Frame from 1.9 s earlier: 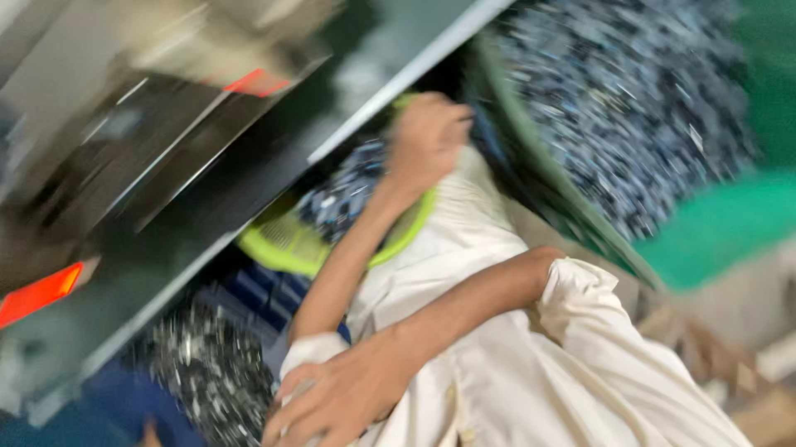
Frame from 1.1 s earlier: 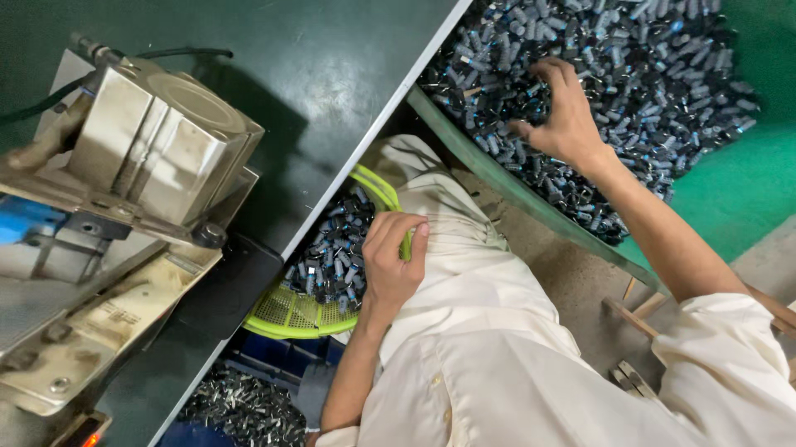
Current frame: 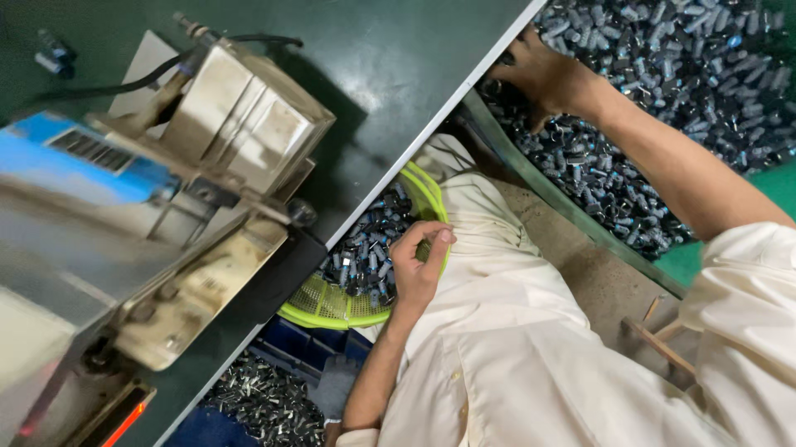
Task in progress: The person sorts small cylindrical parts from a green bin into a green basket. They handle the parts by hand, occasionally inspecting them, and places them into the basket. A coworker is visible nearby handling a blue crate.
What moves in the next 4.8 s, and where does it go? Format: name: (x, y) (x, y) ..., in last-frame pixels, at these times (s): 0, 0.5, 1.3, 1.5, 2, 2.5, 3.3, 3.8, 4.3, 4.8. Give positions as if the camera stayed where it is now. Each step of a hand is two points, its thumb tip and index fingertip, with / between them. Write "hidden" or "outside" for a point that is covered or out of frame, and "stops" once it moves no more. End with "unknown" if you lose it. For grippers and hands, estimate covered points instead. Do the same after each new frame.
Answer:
handful of small grey-blue cylindrical parts: hidden hidden (545, 114) (549, 117) (605, 97) (602, 227) hidden hidden hidden hidden
left hand: (446, 234)/(446, 232) (472, 260)/(471, 256) (462, 272)/(461, 267) (466, 272)/(464, 268) (450, 271)/(449, 265) (484, 298)/(457, 250) (393, 275)/(359, 250) (462, 259)/(464, 240) (604, 70)/outside outside
right hand: (533, 135)/(475, 73) (539, 134)/(485, 79) (561, 151)/(514, 117) (559, 154)/(518, 119) (593, 129)/(594, 61) (587, 266)/(601, 186) (465, 248)/(464, 224) (586, 159)/(644, 115) unknown

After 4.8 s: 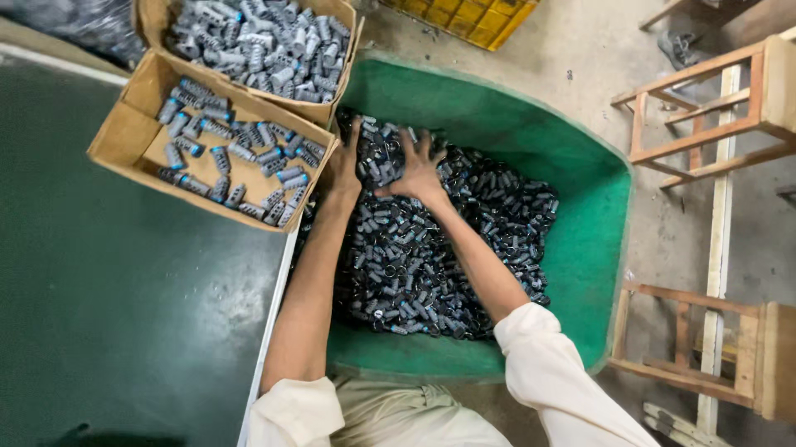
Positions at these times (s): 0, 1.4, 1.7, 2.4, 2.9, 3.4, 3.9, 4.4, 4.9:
double handful of small grey-blue cylindrical parts: (379, 154) (383, 190) (381, 187) (452, 238) outside outside outside hidden hidden
left hand: (348, 156)/(360, 91) (374, 223)/(373, 152) (370, 211)/(370, 152) (454, 278)/(418, 227) outside outside outside outside outside
right hand: (366, 193)/(397, 107) (355, 221)/(357, 169) (351, 224)/(353, 170) (484, 242)/(466, 217) (421, 367)/(393, 343) outside outside (341, 408)/(331, 389) outside

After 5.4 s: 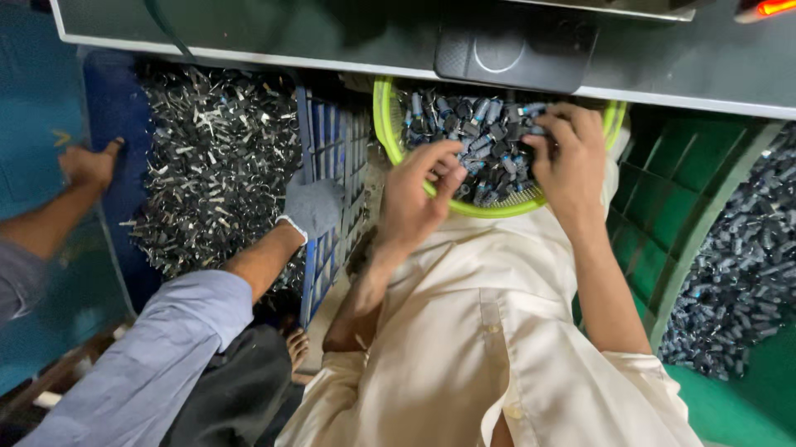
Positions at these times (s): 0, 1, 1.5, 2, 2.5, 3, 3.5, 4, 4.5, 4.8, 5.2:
small grey-blue cylindrical part: hidden hidden hidden hidden hidden hidden hidden (494, 143) (559, 102) hidden hidden
left hand: (461, 169)/(457, 146) (468, 145)/(467, 143) (454, 141)/(459, 148) (441, 118)/(451, 120) (483, 140)/(478, 135) (448, 153)/(446, 141) (477, 134)/(473, 113) (480, 153)/(476, 137) (454, 150)/(450, 137) (411, 148)/(442, 167) (432, 139)/(447, 154)
right hand: (531, 140)/(540, 120) (545, 148)/(562, 127) outside (508, 110)/(521, 62) (509, 135)/(532, 124) (636, 20)/(643, 9) unknown

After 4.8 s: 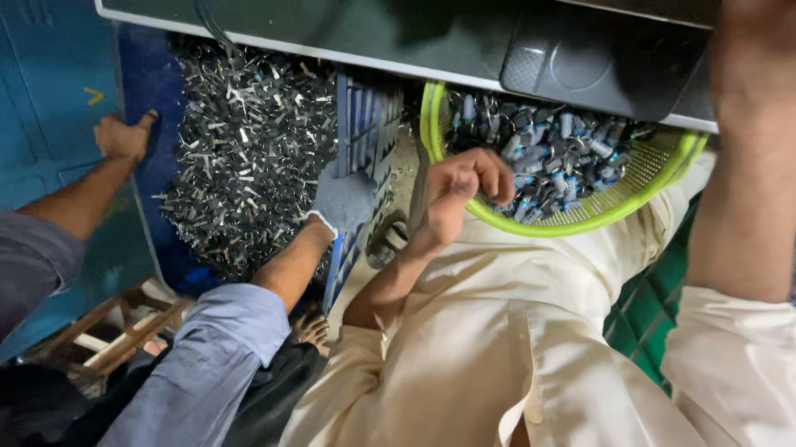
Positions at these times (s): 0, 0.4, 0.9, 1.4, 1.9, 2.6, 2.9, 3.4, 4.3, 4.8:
small grey-blue cylindrical part: hidden hidden (536, 168) (547, 173) (558, 161) (574, 162) (576, 172) (646, 174) hidden hidden
small black-headed keys: hidden hidden (497, 174) (516, 191) (522, 184) (310, 125) hidden hidden hidden hidden
small grey-blue cylindrical part: hidden hidden hidden hidden hidden hidden hidden hidden (530, 150) (530, 132)
left hand: (469, 177)/(495, 193) (487, 161)/(500, 176) (520, 177)/(515, 157) (513, 190)/(519, 178) (498, 195)/(516, 185) (341, 144)/(373, 116) (404, 164)/(415, 150) (504, 164)/(496, 147) (499, 152)/(518, 148) (515, 149)/(520, 116)
right hand: (714, 11)/outside (613, 89)/(631, 68) (537, 166)/(549, 164) (548, 183)/(577, 174) (555, 168)/(588, 165) (570, 165)/(595, 160) (567, 191)/(587, 156) (642, 181)/(658, 167) outside (577, 129)/(593, 116)

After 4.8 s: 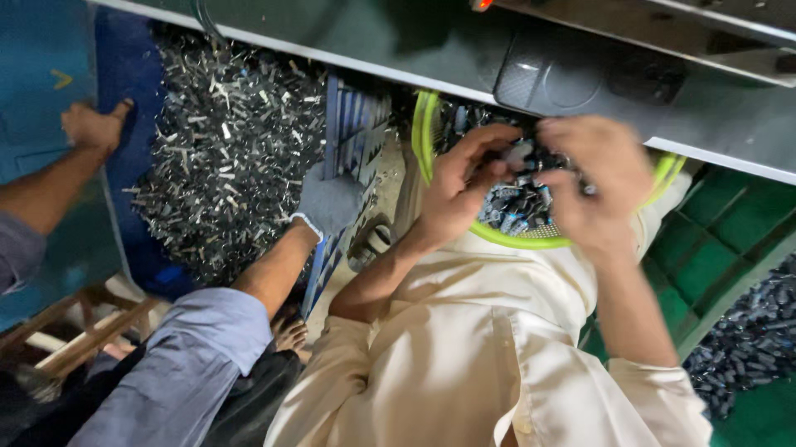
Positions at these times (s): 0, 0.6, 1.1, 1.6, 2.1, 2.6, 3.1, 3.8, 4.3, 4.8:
small grey-blue cylindrical part: (517, 153) (544, 177) (693, 93) hidden hidden hidden hidden hidden hidden hidden
small grey-blue cylindrical part: hidden hidden hidden hidden (543, 195) (696, 131) hidden hidden hidden hidden
small grey-blue cylindrical part: hidden hidden hidden hidden hidden hidden hidden (505, 174) (534, 171) (718, 69)
left hand: (502, 168)/(509, 137) (516, 201)/(516, 191) (481, 190)/(486, 194) (473, 193)/(488, 203) (520, 200)/(524, 185) (479, 211)/(486, 192) (549, 180)/(560, 165) (496, 171)/(500, 159) (490, 181)/(485, 175) (480, 169)/(488, 182)
right hand: (563, 156)/(579, 145) (538, 178)/(572, 169) (673, 85)/(733, 92) (695, 99)/(690, 91) (535, 197)/(564, 195) (647, 134)/(670, 135) (729, 94)/(721, 73) (521, 193)/(522, 180) (531, 178)/(549, 171) (699, 69)/(769, 76)

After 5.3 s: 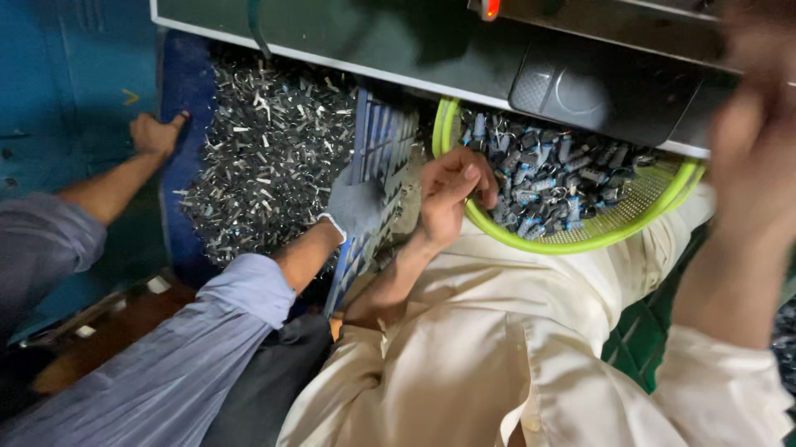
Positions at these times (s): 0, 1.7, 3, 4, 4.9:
left hand: (471, 171)/(480, 185) (517, 151)/(507, 136) (547, 162)/(547, 150) (518, 198)/(511, 196) (541, 200)/(534, 179)
right hand: (703, 102)/(697, 81) (684, 26)/outside (573, 154)/(613, 143) outside (557, 189)/(562, 186)

